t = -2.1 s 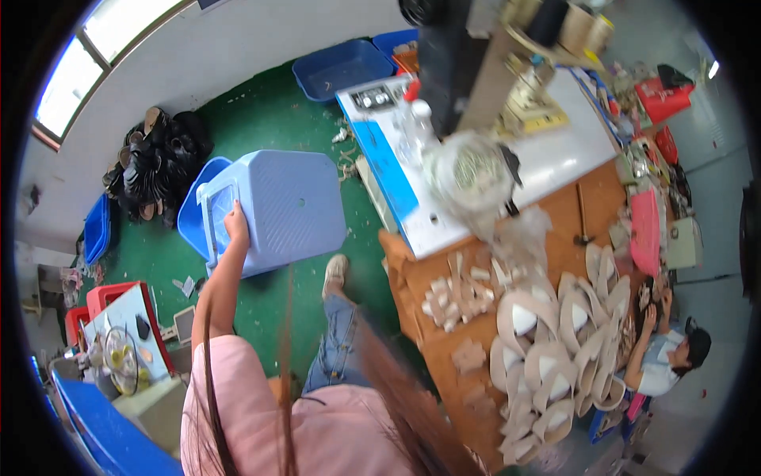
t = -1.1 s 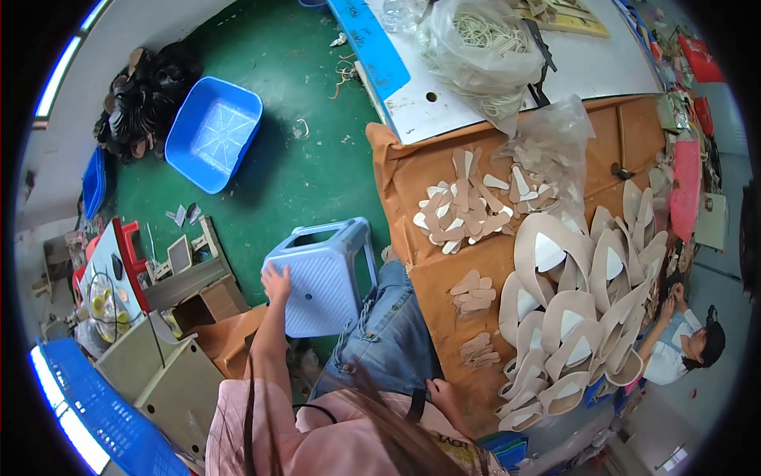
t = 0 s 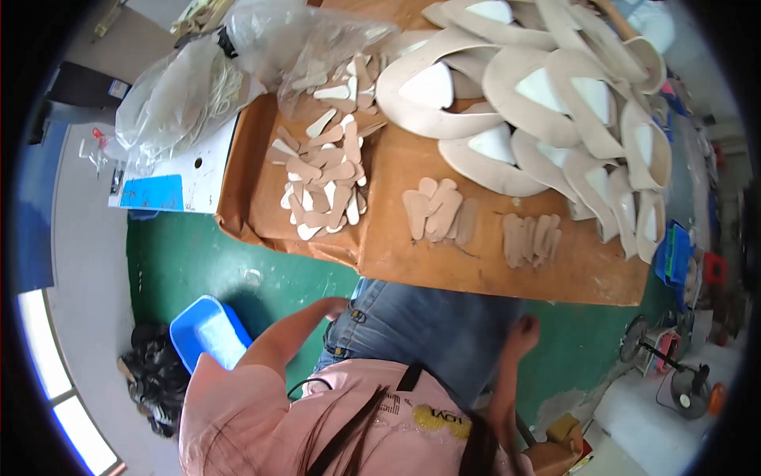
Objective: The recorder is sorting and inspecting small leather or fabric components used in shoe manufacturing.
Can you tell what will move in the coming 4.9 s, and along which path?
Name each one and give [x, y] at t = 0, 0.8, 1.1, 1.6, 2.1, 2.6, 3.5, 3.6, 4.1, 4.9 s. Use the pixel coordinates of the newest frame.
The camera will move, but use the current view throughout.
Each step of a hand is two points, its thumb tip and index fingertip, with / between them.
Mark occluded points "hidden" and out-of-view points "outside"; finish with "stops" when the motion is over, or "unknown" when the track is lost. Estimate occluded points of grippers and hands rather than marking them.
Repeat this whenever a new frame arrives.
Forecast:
tan leather strip: hidden hidden hidden hidden hidden hidden [350, 206] [352, 214] [380, 231] hidden
left hand: [344, 321]/[352, 314] [386, 278]/[387, 274] [343, 286]/[346, 278] [323, 188]/[336, 171] [327, 185]/[333, 170] [328, 188]/[329, 155] [306, 178]/[307, 153] [326, 191]/[328, 167] [373, 221]/[379, 200] [330, 219]/[320, 191]
right hand: [518, 315]/[520, 311] [487, 324]/[492, 319] [501, 341]/[503, 338] [346, 192]/[358, 180] [339, 249]/[345, 254] [366, 173]/[364, 163] [363, 209]/[368, 196] [368, 210]/[373, 192] [390, 214]/[389, 202] [522, 221]/[524, 215]

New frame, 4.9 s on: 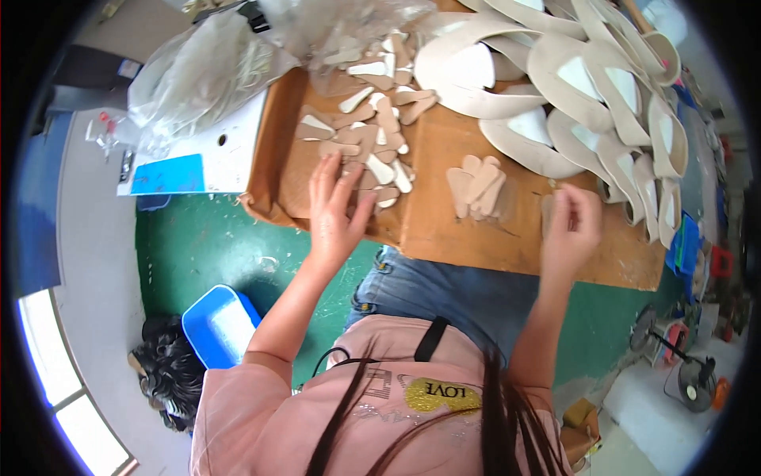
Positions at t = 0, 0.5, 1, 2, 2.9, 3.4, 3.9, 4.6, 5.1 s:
tan leather strip with white back: hidden [384, 170] [382, 156] [385, 157] [456, 194] [446, 214] [447, 234] [492, 238] [499, 232]
tan leather strip: hidden hidden hidden hidden [420, 173] [426, 168] [437, 184] [397, 185] [441, 229]
left hand: [367, 198]/[357, 170] [383, 215]/[369, 176] [383, 200]/[366, 172] [334, 167]/[319, 171] [373, 143]/[361, 137] [422, 187]/[431, 193] [436, 209]/[438, 208] [394, 203]/[391, 195] [438, 234]/[438, 230]
right hand: [555, 197]/[557, 192] [389, 181]/[399, 175] [386, 165]/[396, 152] [391, 162]/[399, 167] [460, 199]/[470, 196] [449, 236]/[450, 217] [458, 242]/[460, 238] [494, 239]/[500, 217] [496, 237]/[496, 224]

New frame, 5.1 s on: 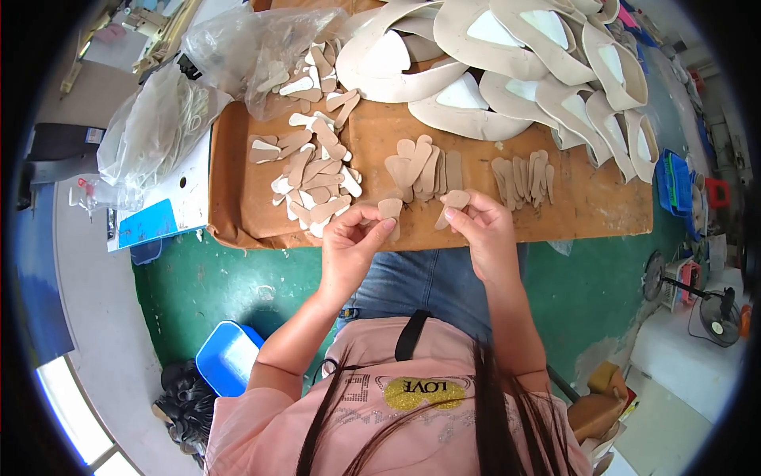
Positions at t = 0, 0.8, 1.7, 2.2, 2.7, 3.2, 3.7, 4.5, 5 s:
pile of tan and white leather pieces: [314, 170] [314, 170] [314, 170] [314, 170] [314, 170] [314, 170] [320, 160] [302, 134] [292, 137]
tan leather strip with white back: [451, 207] [537, 167] hidden hidden hidden hidden hidden hidden hidden
tan leather strip: [390, 217] [401, 211] [399, 212] [407, 206] [525, 161] hidden hidden hidden hidden
tan leather strip: hidden hidden hidden hidden hidden hidden hidden [361, 105] [354, 174]
tan leather strip with white back: hidden hidden hidden hidden hidden hidden hidden [336, 73] [313, 154]
left hand: [388, 222]/[387, 219] [400, 219]/[399, 221] [389, 220]/[390, 241] [347, 205]/[338, 190] [333, 207]/[320, 187] [341, 213]/[335, 187] [343, 201]/[334, 182] [329, 167]/[322, 144] [312, 153]/[350, 137]
right hand: [448, 212]/[446, 200] [533, 173]/[535, 171] [531, 161]/[532, 156] [420, 209]/[421, 212] [532, 171]/[533, 165] [373, 199]/[364, 188] [376, 213]/[368, 207] [358, 94]/[369, 96] [354, 166]/[359, 158]

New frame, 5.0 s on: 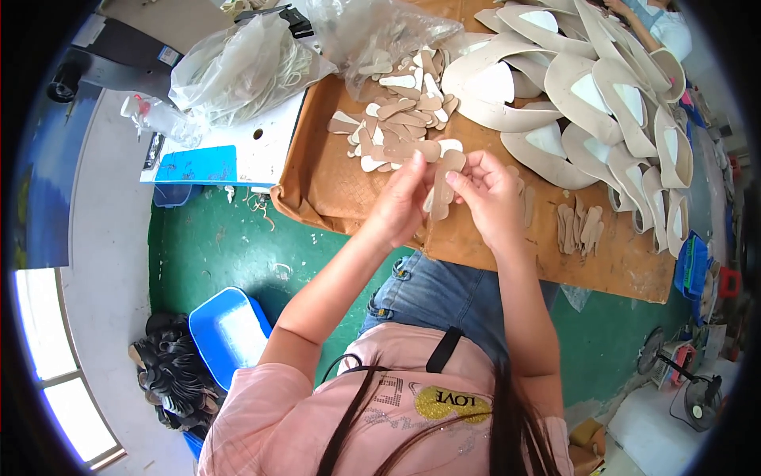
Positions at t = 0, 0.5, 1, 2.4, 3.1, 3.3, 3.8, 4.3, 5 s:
tan leather strip: [446, 182] [452, 177] hidden [471, 207] [461, 214] [473, 206] [497, 187] [496, 185] hidden
tan leather strip with white back: [410, 151] [409, 165] [426, 186] [468, 241] [441, 212] [435, 221] [421, 208] [450, 209] [446, 224]
left hand: [414, 150]/[446, 147] [435, 165]/[457, 182] [445, 195]/[438, 218] [474, 236]/[470, 243] [447, 210]/[453, 220] [437, 202]/[445, 214] [424, 191]/[425, 207] [446, 211]/[442, 173] [438, 189]/[475, 189]
right hand: [448, 175]/[454, 169] [453, 190]/[458, 165] [442, 215]/[450, 203] [470, 196]/[469, 192] [465, 221]/[465, 210] [463, 224]/[467, 224] [511, 173]/[511, 172] [515, 169]/[518, 168] [606, 210]/[608, 206]

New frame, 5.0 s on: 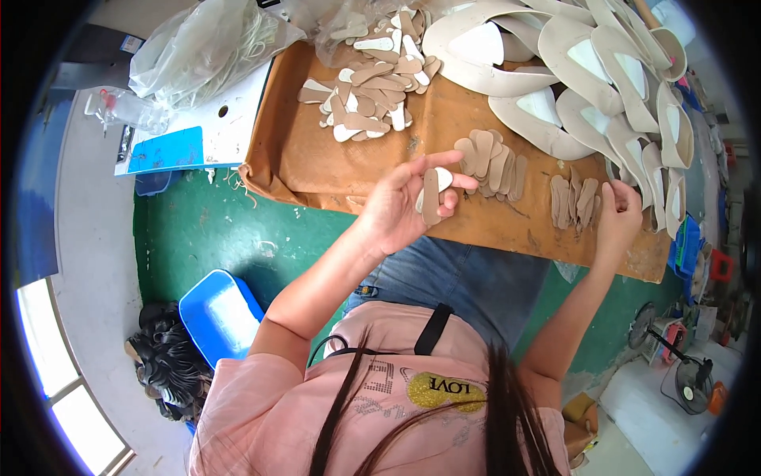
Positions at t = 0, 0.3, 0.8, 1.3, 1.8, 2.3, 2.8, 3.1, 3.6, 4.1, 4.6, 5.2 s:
tan leather strip with white back: [430, 196] [432, 194] [446, 207] [480, 229] [582, 217] hidden hidden hidden hidden hidden hidden hidden
tan leather strip with white back: [441, 180] [440, 174] [452, 188] [431, 189] [411, 191] [457, 215] [476, 212] [519, 140] hidden hidden hidden hidden
tan leather strip with white back: hidden hidden hidden hidden hidden hidden hidden hidden hidden hidden [370, 162] [418, 177]
left hand: [420, 158]/[462, 157] [424, 156]/[452, 141] [435, 165]/[457, 155] [459, 218]/[459, 218] [407, 175]/[384, 192] [456, 210]/[460, 184] [462, 206]/[466, 192] [351, 137]/[360, 114] [357, 112]/[375, 91] [380, 117]/[391, 99] [379, 116]/[387, 98] [424, 164]/[414, 187]
right hand: [605, 185]/[607, 180] [439, 223]/[456, 215] [439, 216]/[453, 215] [480, 225]/[485, 226] [596, 221]/[596, 213] [576, 215]/[580, 213] [489, 198]/[491, 195] [514, 139]/[520, 133] [400, 122]/[401, 116] [399, 135]/[405, 124] [397, 158]/[405, 160] [433, 185]/[441, 186]

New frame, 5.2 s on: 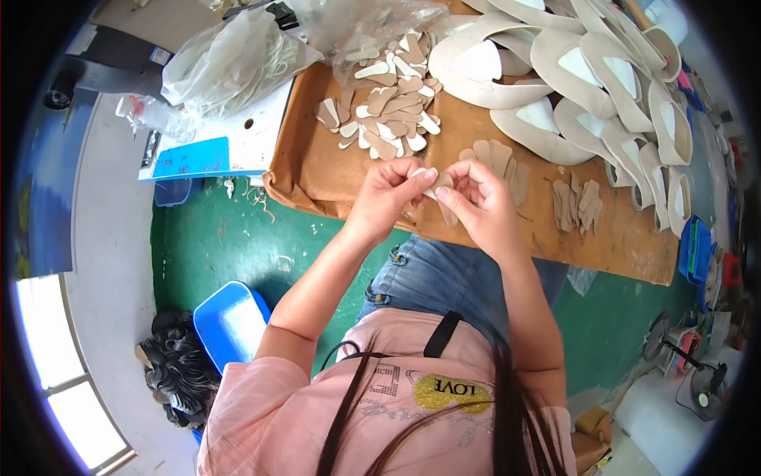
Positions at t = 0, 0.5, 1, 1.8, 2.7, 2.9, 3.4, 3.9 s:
tan leather strip: [446, 199] [588, 210] [589, 197] hidden hidden hidden hidden hidden
tan leather strip with white back: [426, 182] [414, 160] [465, 199] hidden hidden hidden hidden hidden
small bunch of tan leather strips: hidden hidden hidden hidden hidden hidden [434, 62] [406, 155]
left hand: [430, 170]/[422, 192] [416, 155]/[420, 175] [457, 190]/[462, 164] [405, 137]/[380, 104] [398, 151]/[395, 139] [397, 150]/[394, 140] [401, 147]/[397, 137] [386, 119]/[416, 113]
right hand: [439, 190]/[447, 190] [598, 203]/[602, 198] [525, 199]/[526, 196] [552, 161]/[556, 161] [407, 132]/[402, 109] [400, 113]/[384, 90] [441, 57]/[438, 50] [410, 171]/[412, 140]

